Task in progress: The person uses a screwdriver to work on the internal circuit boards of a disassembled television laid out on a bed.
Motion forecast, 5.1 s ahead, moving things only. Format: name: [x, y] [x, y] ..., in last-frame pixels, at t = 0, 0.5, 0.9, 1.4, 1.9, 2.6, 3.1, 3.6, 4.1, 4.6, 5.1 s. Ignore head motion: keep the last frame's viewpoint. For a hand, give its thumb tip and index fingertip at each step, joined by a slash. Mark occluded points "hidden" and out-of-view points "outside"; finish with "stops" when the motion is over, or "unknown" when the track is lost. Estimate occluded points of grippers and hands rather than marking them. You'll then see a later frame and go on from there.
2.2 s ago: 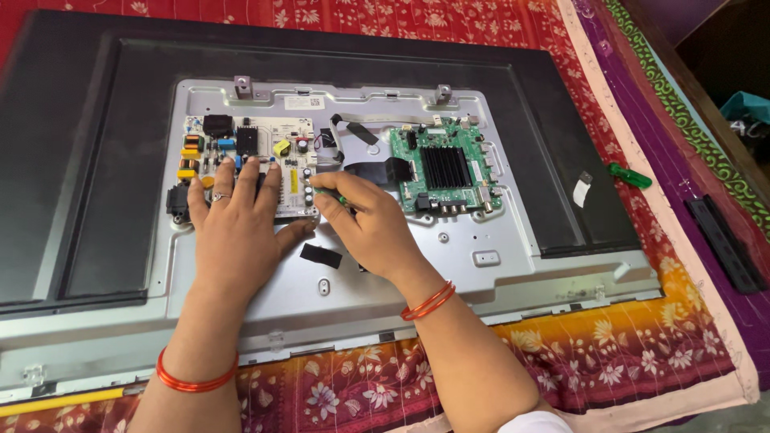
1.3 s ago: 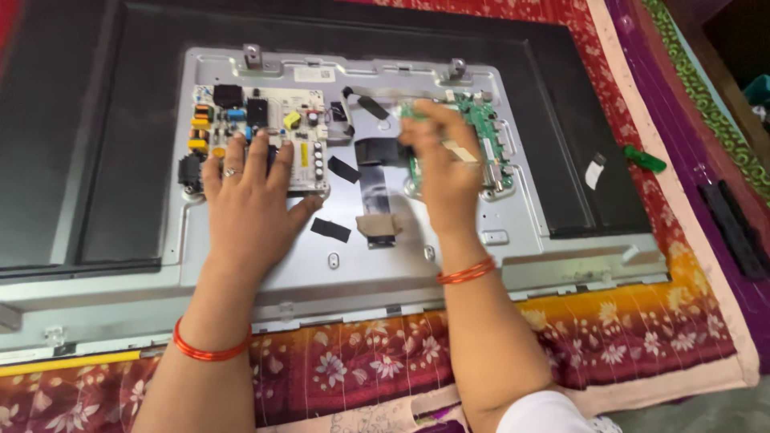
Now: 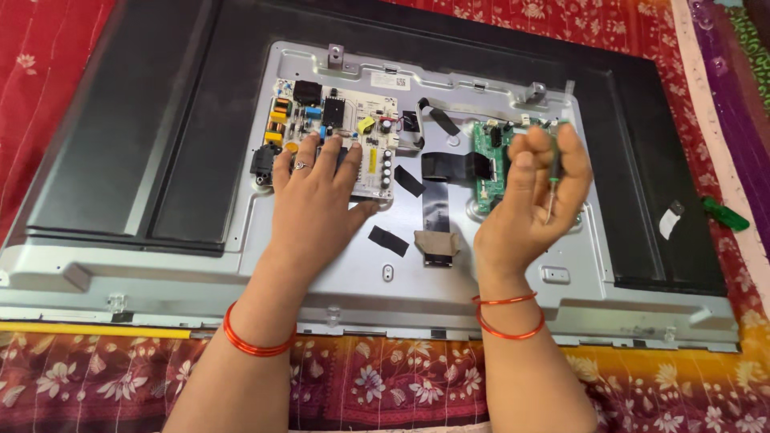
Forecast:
slim green tester screwdriver: [555, 168] [471, 155] [444, 172] outside [572, 190] [421, 217] [406, 195] [399, 191] [393, 186] [404, 182] [412, 174]
right hand: [519, 156]/[545, 130] [464, 160]/[466, 127] [455, 164]/[435, 156] outside [571, 172]/[550, 160] [387, 205]/[395, 184] [390, 194]/[391, 173] [390, 194]/[387, 171] [387, 193]/[385, 169] [402, 186]/[396, 167] [407, 176]/[409, 160]

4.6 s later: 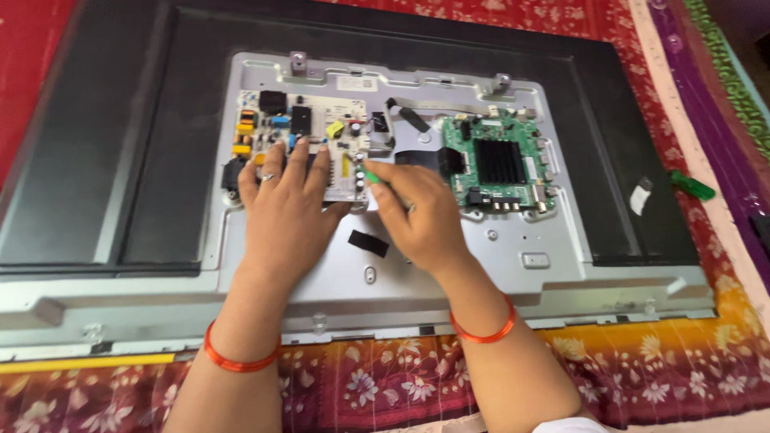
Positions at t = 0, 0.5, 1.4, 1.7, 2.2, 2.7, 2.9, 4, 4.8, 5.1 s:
slim green tester screwdriver: [377, 182] [385, 173] [366, 176] [365, 173] [371, 175] [369, 173] stops
left hand: [346, 205]/[321, 150] [355, 208]/[333, 154] [370, 211]/[336, 154] [372, 211]/[337, 155] [369, 213]/[339, 155] stops

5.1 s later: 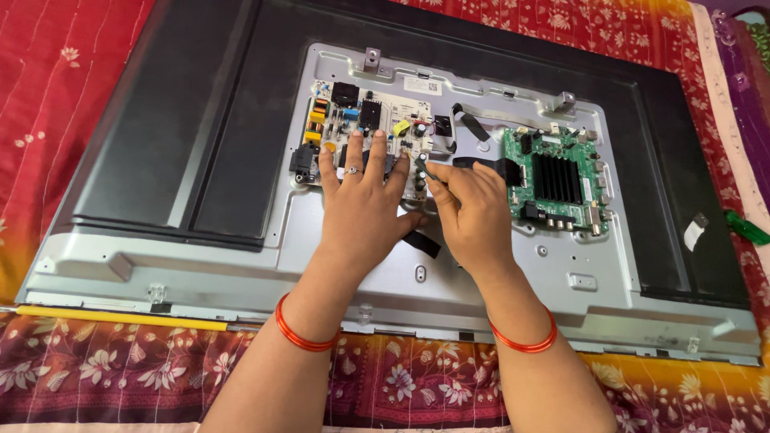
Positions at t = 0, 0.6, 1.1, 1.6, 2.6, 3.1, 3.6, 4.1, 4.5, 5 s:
left hand: [422, 220]/[403, 156] [424, 219]/[403, 157] [422, 219]/[407, 158] [422, 220]/[406, 159] [421, 218]/[409, 159] [426, 218]/[401, 145] [419, 214]/[407, 157] [422, 220]/[407, 157] [422, 215]/[396, 149] [402, 211]/[377, 146]

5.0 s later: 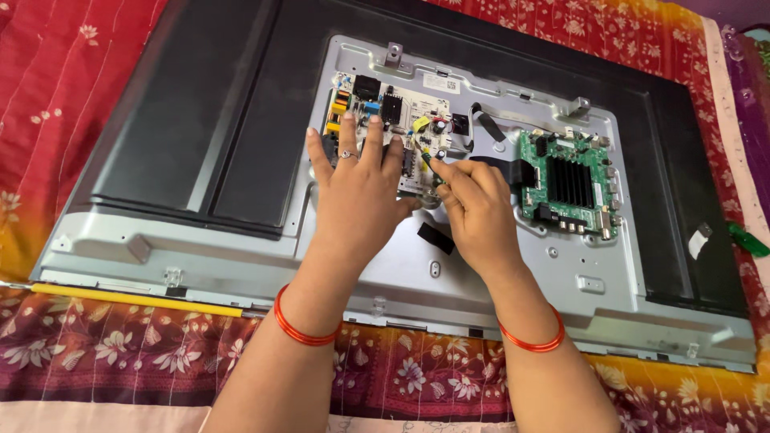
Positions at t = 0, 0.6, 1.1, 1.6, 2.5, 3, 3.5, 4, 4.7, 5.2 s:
slim green tester screwdriver: [433, 170] [427, 165] [427, 166] [456, 175] [511, 164] [482, 160] [473, 163] [454, 169] [449, 170] [446, 172]
left hand: [414, 205]/[394, 138] [411, 201]/[387, 133] [424, 208]/[408, 144] [401, 150]/[403, 137] [421, 175]/[412, 147] [426, 212]/[420, 166] stops
right hand: [440, 189]/[434, 162] [437, 189]/[432, 164] [435, 186]/[429, 163] [469, 181]/[453, 165] [516, 162]/[501, 152] [489, 166]/[479, 146] [481, 167]/[474, 149] [457, 175]/[454, 158] [452, 178]/[449, 163] [449, 179]/[446, 165]

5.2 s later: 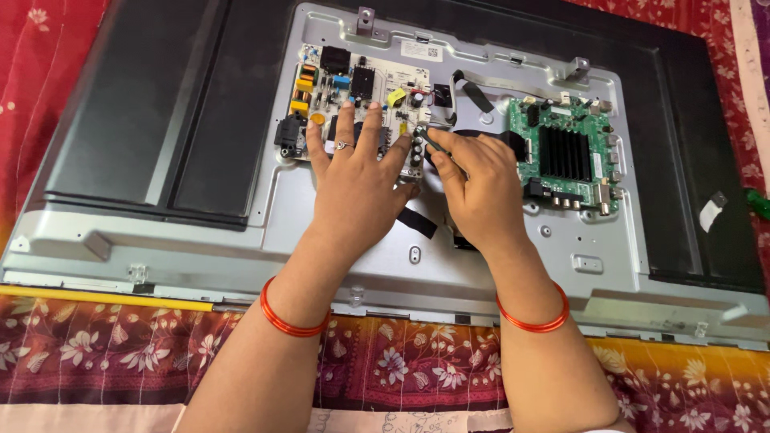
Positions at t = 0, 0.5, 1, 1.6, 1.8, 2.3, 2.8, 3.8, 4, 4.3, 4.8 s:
slim green tester screwdriver: [432, 144] [431, 143] [431, 145] [436, 140] [432, 143] [430, 145] [426, 150] [424, 151] [427, 147] [432, 146] [405, 144]
left hand: [415, 190]/[405, 137] [415, 189]/[405, 137] [415, 188]/[404, 136] [415, 187]/[405, 136] [416, 187]/[405, 135] [414, 186]/[405, 136] [415, 188]/[405, 137] [414, 188]/[403, 138] [410, 190]/[403, 138] [394, 172]/[383, 117] [388, 167]/[356, 108]
right hand: [435, 152]/[432, 136] [433, 153]/[431, 133] [433, 153]/[430, 134] [435, 153]/[433, 131] [432, 154]/[431, 132] [429, 157]/[428, 134] [425, 160]/[422, 136] [422, 162]/[419, 136] [428, 159]/[424, 133] [433, 155]/[432, 135] [417, 169]/[410, 140]

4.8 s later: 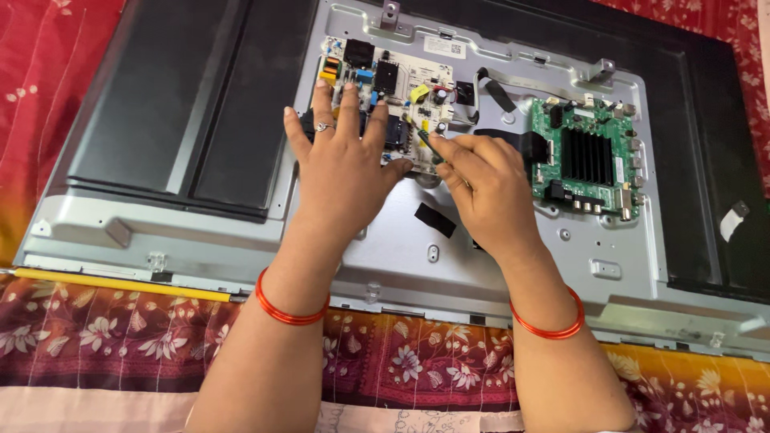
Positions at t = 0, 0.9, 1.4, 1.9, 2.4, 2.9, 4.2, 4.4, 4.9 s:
slim green tester screwdriver: [428, 142] [434, 140] [436, 143] [422, 118] [416, 132] [422, 133] [418, 127] [413, 127] [397, 127]
left hand: [407, 164]/[379, 103] [410, 163]/[380, 104] [411, 162]/[380, 102] [409, 164]/[376, 102] [409, 162]/[376, 100] [409, 178]/[373, 97] [404, 172]/[363, 95] stops
right hand: [438, 168]/[434, 138] [445, 161]/[441, 139] [444, 160]/[448, 150] [432, 130]/[427, 117] [422, 149]/[420, 131] [424, 146]/[425, 131] [424, 144]/[426, 130] [417, 144]/[419, 126] [407, 148]/[403, 130]

